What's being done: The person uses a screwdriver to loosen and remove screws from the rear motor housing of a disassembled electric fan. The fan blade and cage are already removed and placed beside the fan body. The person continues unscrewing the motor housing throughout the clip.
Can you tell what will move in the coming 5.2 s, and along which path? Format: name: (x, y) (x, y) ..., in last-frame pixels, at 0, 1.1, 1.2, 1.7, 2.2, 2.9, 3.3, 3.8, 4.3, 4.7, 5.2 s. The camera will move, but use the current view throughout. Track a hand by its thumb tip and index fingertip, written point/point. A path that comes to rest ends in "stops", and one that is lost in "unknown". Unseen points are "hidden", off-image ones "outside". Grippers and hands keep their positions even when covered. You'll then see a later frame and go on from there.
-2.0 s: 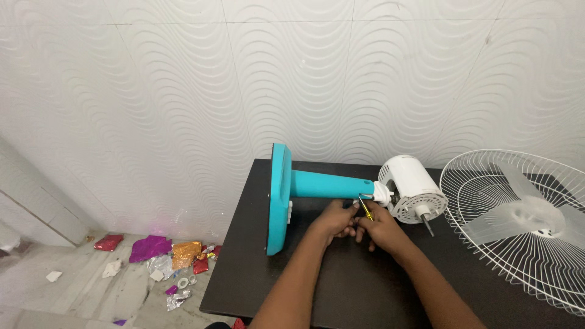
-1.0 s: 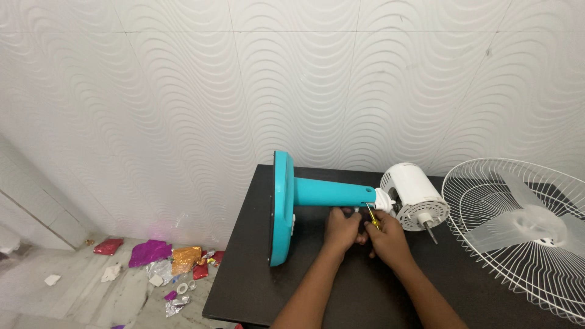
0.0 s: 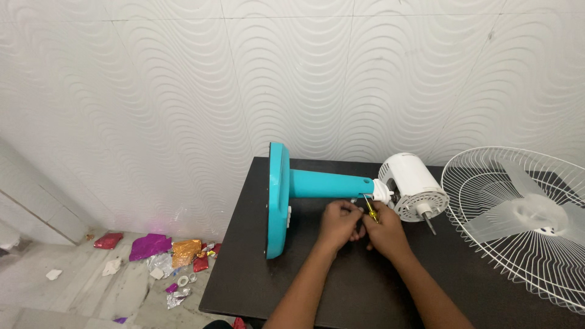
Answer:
yellow-handled screwdriver: (371, 210) (371, 213) (370, 212) (440, 242) (440, 260) (430, 248) (444, 257) (530, 245) (516, 231) (433, 236) (442, 238)
small white plastic connector: (353, 202) hidden hidden (410, 244) (423, 232) (422, 239) (433, 254) (518, 250) (514, 252) stops
left hand: (362, 209)/(358, 210) (358, 212)/(358, 215) (355, 210)/(357, 216) (409, 249)/(411, 240) (409, 257)/(410, 237) (407, 262)/(407, 245) (404, 261)/(404, 246) (404, 264)/(404, 251) (398, 255)/(398, 241) (370, 230)/(368, 218) (346, 183)/(349, 184)
right hand: (364, 215)/(362, 210) (362, 220)/(358, 211) (359, 218)/(357, 212) (422, 245)/(418, 241) (432, 271)/(432, 248) (421, 256)/(427, 239) (436, 263)/(437, 246) (518, 254)/(523, 243) (496, 234)/(499, 227) (421, 237)/(427, 225) (432, 235)/(435, 230)

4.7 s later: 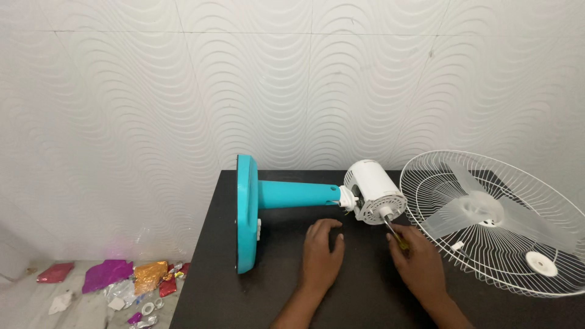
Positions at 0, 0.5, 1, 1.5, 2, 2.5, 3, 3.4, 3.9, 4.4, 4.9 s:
left hand: (340, 236)/(338, 225) (315, 192)/(318, 193) (325, 197)/(319, 192) (314, 190)/(320, 191) (315, 189)/(319, 191) (316, 192)/(322, 195) (323, 203)/(325, 198) (330, 204)/(333, 204) (337, 216)/(335, 204) (331, 217)/(329, 200) (337, 218)/(335, 207)
right hand: (388, 239)/(391, 227) (397, 236)/(399, 231) (401, 237)/(394, 239) (392, 240)/(383, 248) (390, 240)/(382, 248) (390, 238)/(383, 248) (385, 235)/(381, 245) (384, 232)/(385, 243) stops

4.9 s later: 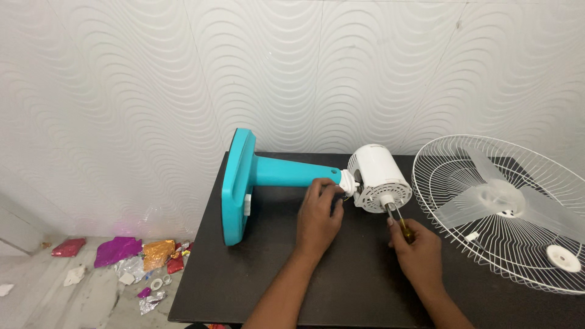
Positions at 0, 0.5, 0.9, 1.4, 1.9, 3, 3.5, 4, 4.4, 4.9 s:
yellow-handled screwdriver: (403, 226) (407, 226) (404, 222) (397, 216) (397, 221) (402, 215) (403, 211) (404, 206) (408, 204) (411, 205)
teal fan stand: (261, 172) (261, 172) (261, 172) (263, 172) (264, 168) (262, 170) (263, 168) (262, 184) (256, 187) (252, 184)
left hand: (341, 202)/(339, 191) (343, 201)/(337, 196) (338, 201)/(327, 211) (257, 208)/(218, 185) (248, 203)/(225, 185) (275, 210)/(268, 200) (330, 193)/(328, 156) (330, 193)/(323, 166) stops
right hand: (391, 222)/(391, 232) (391, 223)/(394, 230) (384, 224)/(393, 229) (389, 215)/(396, 208) (388, 221)/(391, 217) (385, 212)/(391, 216) (387, 207)/(391, 212) (391, 200)/(389, 216) (394, 198)/(391, 214) (398, 200)/(394, 216)

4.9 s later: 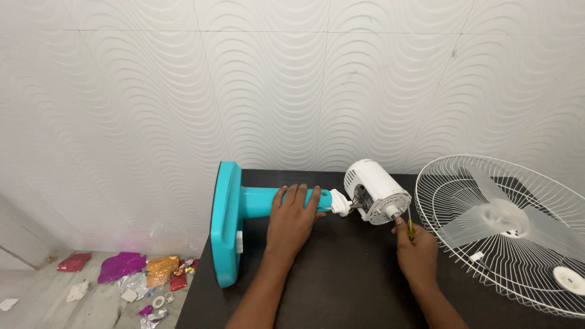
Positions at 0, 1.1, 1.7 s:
yellow-handled screwdriver: (410, 227) (408, 226) (423, 231)
white fan motor housing: (377, 191) (372, 194) (379, 205)
left hand: (325, 214)/(317, 187) (322, 222)/(319, 195) (326, 224)/(324, 199)
right hand: (398, 221)/(393, 237) (392, 219)/(388, 233) (406, 224)/(406, 237)

